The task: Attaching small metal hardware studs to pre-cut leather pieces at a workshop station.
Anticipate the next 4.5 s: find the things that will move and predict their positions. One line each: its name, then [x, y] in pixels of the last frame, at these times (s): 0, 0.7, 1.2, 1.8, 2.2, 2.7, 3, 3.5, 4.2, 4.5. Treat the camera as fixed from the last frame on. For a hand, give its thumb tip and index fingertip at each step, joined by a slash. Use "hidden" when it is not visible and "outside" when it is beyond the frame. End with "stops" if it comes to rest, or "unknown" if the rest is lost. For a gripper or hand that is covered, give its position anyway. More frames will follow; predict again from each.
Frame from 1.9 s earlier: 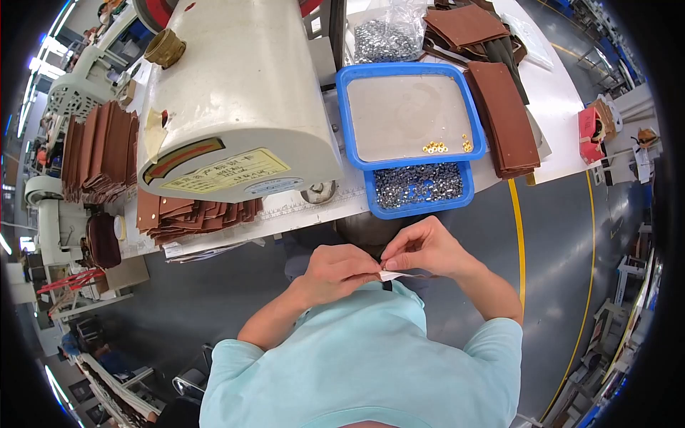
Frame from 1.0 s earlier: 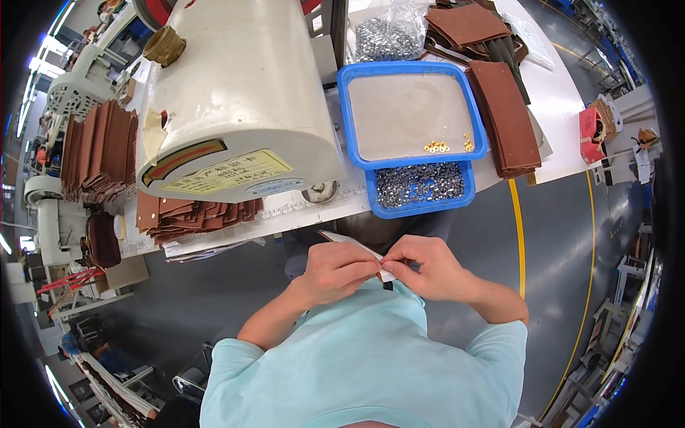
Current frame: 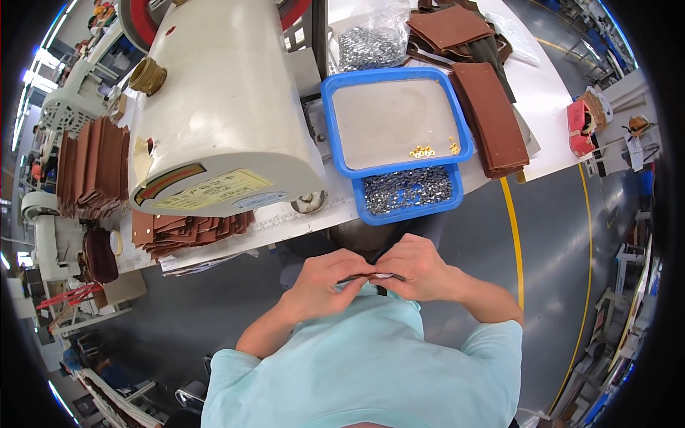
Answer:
brown leather panel with gold studs: [369, 276] [366, 246] [364, 248] [360, 258] [370, 244] [361, 249] [358, 255] [354, 244] [348, 261] [347, 266]
left hand: [365, 281]/[373, 272] [349, 261]/[365, 245] [350, 239]/[348, 220] [361, 255]/[365, 239] [359, 260]/[358, 255] [354, 270]/[356, 269] [357, 274]/[360, 273] [355, 267]/[358, 265] [364, 275]/[364, 247] [368, 282]/[362, 256]
right hand: [375, 285]/[377, 273] [452, 135]/[449, 136] [396, 212]/[393, 208] [370, 250]/[373, 242] [384, 199]/[381, 192] [374, 256]/[373, 252] [371, 269]/[369, 266] [368, 266]/[361, 259] [360, 269]/[362, 260] [362, 268]/[360, 263]

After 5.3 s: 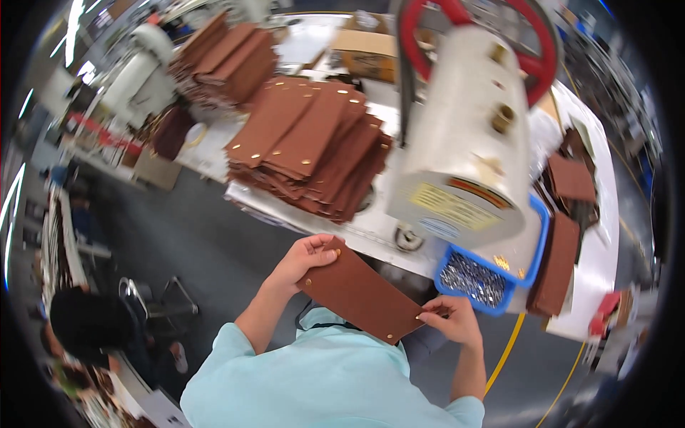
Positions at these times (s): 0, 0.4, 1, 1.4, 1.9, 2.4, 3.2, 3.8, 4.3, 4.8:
brown leather panel with gold studs: [361, 292] [307, 235] [267, 113] stops
brown leather panel with punched corner holes: [558, 263] [558, 263] [558, 263] [558, 263] [555, 252] [569, 259] [427, 299] [424, 296] [416, 302] [419, 307]
left hand: [334, 251]/[341, 241] [225, 244]/[262, 219] [251, 93]/[241, 82] [289, 200]/[293, 200] [398, 309]/[402, 302] [417, 311]/[421, 304] [435, 280]/[437, 271] [435, 268]/[439, 261] [436, 277]/[445, 271] [429, 298]/[435, 288]
right hand: [422, 315]/[424, 311] [362, 272]/[364, 265] [399, 316]/[400, 302] [547, 269]/[570, 260] [536, 274]/[561, 263] [564, 282]/[575, 278] [494, 255]/[497, 251] [500, 245]/[502, 245] [445, 285]/[451, 280] [439, 295]/[444, 291]

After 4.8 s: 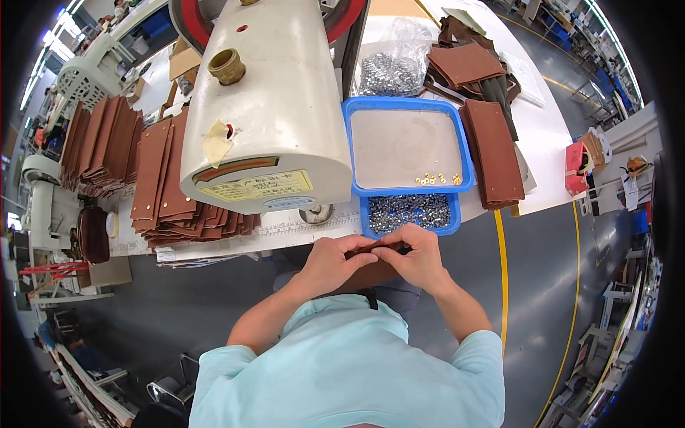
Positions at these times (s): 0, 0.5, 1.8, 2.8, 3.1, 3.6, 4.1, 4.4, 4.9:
brown leather panel with punched corner holes: [367, 270] [370, 276] [370, 292] [361, 277] [363, 277] [368, 261] [350, 262] [357, 272] [358, 272]
left hand: [372, 257]/[374, 243] [370, 268]/[368, 254] [363, 292]/[362, 284] [369, 287]/[369, 266] [375, 292]/[376, 269] [352, 267]/[363, 242] [338, 254]/[344, 230] [349, 256]/[359, 233] [352, 260]/[360, 241]
right hand: [380, 249]/[382, 243] [397, 221]/[397, 217] [376, 285]/[370, 279] [373, 283]/[374, 268] [373, 280]/[379, 270] [420, 180]/[420, 171] [393, 200]/[393, 191] [367, 248]/[371, 239] [371, 247]/[379, 231]

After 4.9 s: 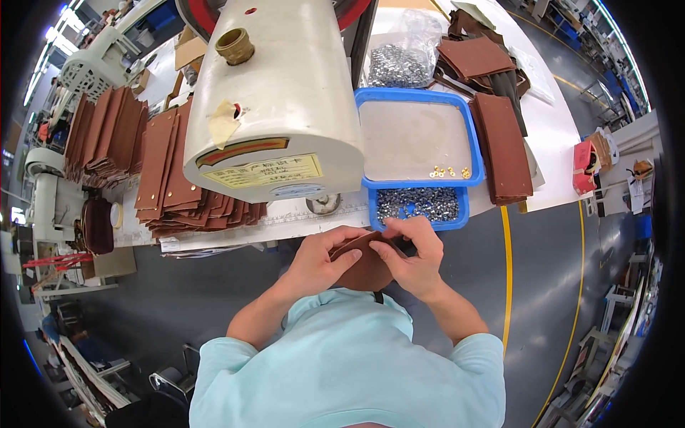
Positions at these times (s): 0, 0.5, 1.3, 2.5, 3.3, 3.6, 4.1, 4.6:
brown leather panel with punched corner holes: [365, 264] [373, 258] [368, 270] [362, 264] [374, 267] [373, 252] [366, 249] [367, 250]
left hand: [359, 252]/[368, 233] [356, 273]/[358, 265] [360, 273]/[360, 270] [355, 270]/[360, 260] [366, 267]/[370, 247] [335, 255]/[328, 240] [321, 257]/[309, 248] [330, 261]/[319, 249]
right hand: [379, 240]/[387, 223] [395, 216]/[395, 206] [372, 261]/[367, 257] [365, 271]/[367, 255] [400, 223]/[398, 213] [450, 168]/[449, 159] [437, 188]/[437, 180] [409, 210]/[410, 205]

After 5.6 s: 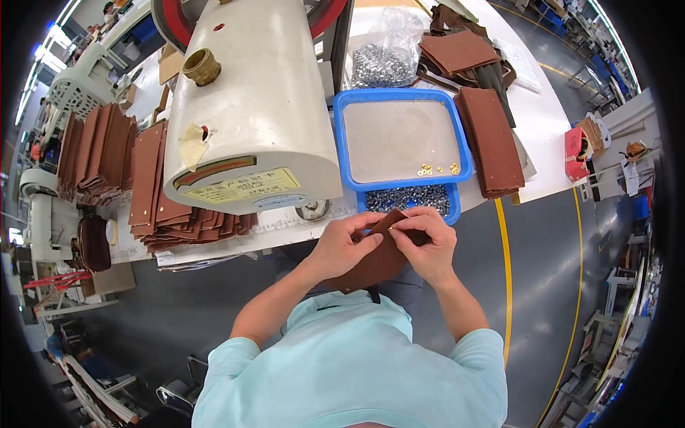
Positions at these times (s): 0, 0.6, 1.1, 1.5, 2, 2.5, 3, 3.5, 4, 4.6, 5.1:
brown leather panel with punched corner holes: [372, 258] [375, 252] [372, 267] [377, 266] [373, 269] [374, 274] [372, 278] [373, 283] [371, 281] [379, 284] [365, 277]
left hand: [380, 238]/[387, 216] [377, 251]/[383, 235] [372, 258]/[376, 244] [366, 263]/[370, 252] [361, 274]/[362, 269] [360, 275]/[364, 267] [357, 276]/[366, 274] [355, 277]/[367, 276] [359, 277]/[365, 274] [364, 284]/[370, 278] [368, 281]/[382, 248]
right hand: [396, 231]/[400, 224] [388, 244]/[399, 213] [379, 253]/[380, 226] [396, 232]/[392, 220] [399, 206]/[399, 202] [398, 204]/[397, 197] [379, 274]/[374, 258] [379, 273]/[373, 257] [375, 273]/[370, 270] [373, 288]/[371, 275] [369, 281]/[368, 270]

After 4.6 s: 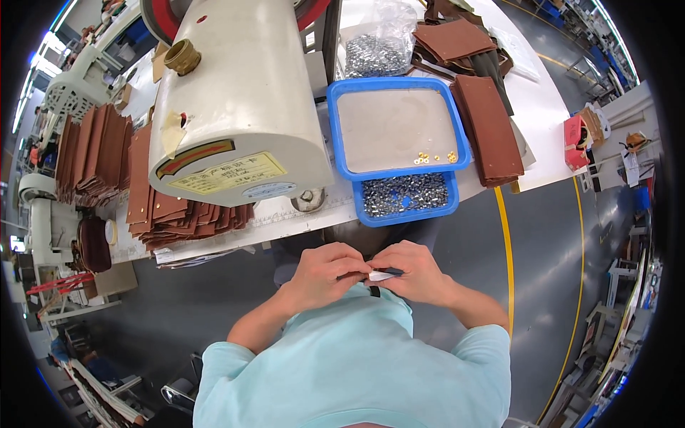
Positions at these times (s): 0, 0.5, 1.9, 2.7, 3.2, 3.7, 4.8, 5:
brown leather panel with punched corner holes: [377, 275] [363, 268] [354, 261] [367, 247] [367, 269] [362, 268] [359, 260] [359, 260]
left hand: [362, 276]/[367, 269] [366, 273]/[379, 239] [355, 243]/[360, 233] [351, 267]/[353, 264] [359, 271]/[362, 266] [360, 270]/[361, 265] [354, 266]/[357, 256] [362, 267]/[361, 254]
right hand: [371, 280]/[369, 267] [367, 272]/[366, 261] [364, 241]/[366, 234] [389, 196]/[388, 192] [366, 261]/[361, 256] [368, 257]/[362, 254] [365, 266]/[363, 245] [366, 265]/[367, 245]

